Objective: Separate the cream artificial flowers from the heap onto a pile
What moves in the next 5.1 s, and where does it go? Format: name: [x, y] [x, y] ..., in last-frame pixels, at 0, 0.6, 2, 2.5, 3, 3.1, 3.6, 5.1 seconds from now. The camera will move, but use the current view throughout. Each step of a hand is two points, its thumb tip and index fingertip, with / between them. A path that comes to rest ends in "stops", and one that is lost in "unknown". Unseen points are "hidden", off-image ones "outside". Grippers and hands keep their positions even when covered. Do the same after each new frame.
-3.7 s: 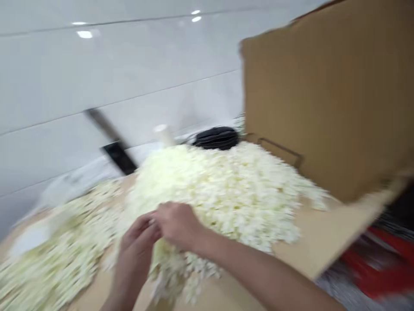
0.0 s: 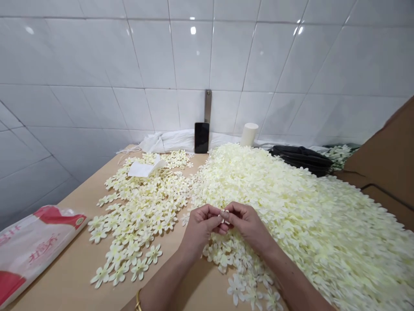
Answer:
small stack of cream artificial flowers: [224, 217] [223, 213] [219, 212] [225, 215] [224, 216] [226, 216] [221, 212] [214, 211]
left hand: [227, 217]/[225, 217] [224, 216]/[219, 214] [224, 213]/[221, 211] [227, 217]/[222, 214] [228, 216]/[221, 215] [228, 217]/[221, 215] [221, 212]/[217, 211] [215, 207]/[211, 209]
right hand: [221, 213]/[224, 221] [224, 206]/[228, 221] [223, 210]/[226, 211] [224, 206]/[229, 222] [223, 209]/[228, 221] [226, 205]/[229, 222] [230, 202]/[231, 215] [233, 202]/[241, 212]

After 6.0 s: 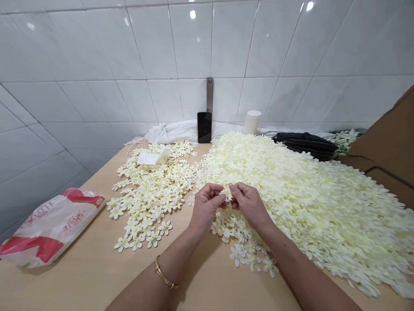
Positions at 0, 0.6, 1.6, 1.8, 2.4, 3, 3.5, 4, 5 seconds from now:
small stack of cream artificial flowers: [227, 193] [227, 192] [220, 191] [221, 193] [216, 194] [220, 195] [216, 190] [227, 193] [224, 195]
left hand: [228, 195]/[223, 190] [226, 195]/[222, 190] [222, 191]/[218, 189] [222, 193]/[219, 190] [219, 187]/[219, 186] [228, 191]/[223, 197] [207, 178]/[216, 181] [229, 192]/[224, 191] [225, 191]/[222, 195]
right hand: [229, 183]/[234, 198] [229, 183]/[230, 198] [230, 183]/[230, 192] [224, 189]/[228, 195] [235, 179]/[238, 194] [228, 184]/[241, 200] [236, 185]/[231, 184] [231, 189]/[230, 195] [233, 183]/[235, 196]

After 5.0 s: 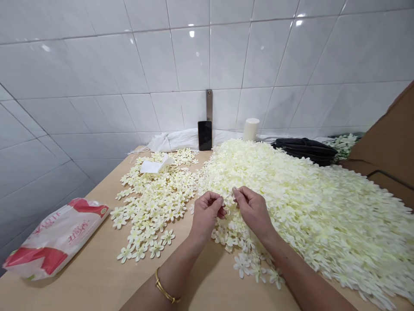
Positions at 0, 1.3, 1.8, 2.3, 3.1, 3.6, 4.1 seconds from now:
right hand: [234, 191]/[237, 203] [229, 192]/[237, 206] [228, 194]/[233, 204] [233, 189]/[241, 205] [231, 197]/[230, 199] [230, 217]/[229, 193] [242, 204]/[242, 185]

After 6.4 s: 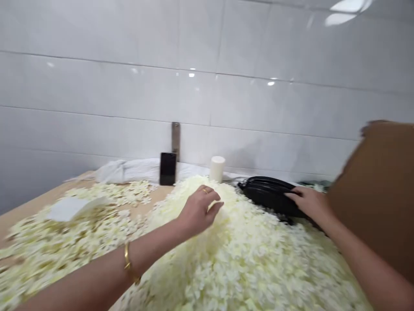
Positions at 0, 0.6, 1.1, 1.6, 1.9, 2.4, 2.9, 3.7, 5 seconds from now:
black zippered pouch: hidden [281, 198] [284, 204] [288, 210] [289, 209] [282, 205] [272, 195] [257, 182] [262, 187]
left hand: [224, 206]/[223, 208] [258, 194]/[258, 184] [258, 197]/[259, 188] [265, 213]/[263, 193] [265, 205]/[261, 195] [261, 199]/[259, 194] [256, 189]/[252, 186] [244, 174]/[237, 168] unknown

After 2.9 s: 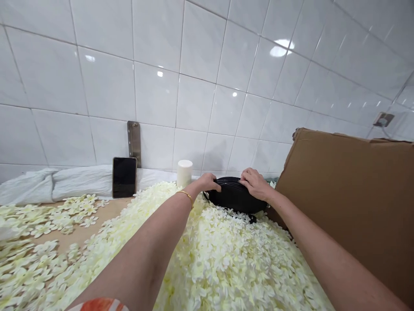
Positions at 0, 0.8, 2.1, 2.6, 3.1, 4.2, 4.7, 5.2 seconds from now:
black zippered pouch: [235, 195] [223, 184] [227, 189] stops
left hand: [221, 191]/[218, 188] [210, 177]/[204, 171] unknown
right hand: [241, 180]/[241, 184] [249, 193]/[249, 196] outside unknown

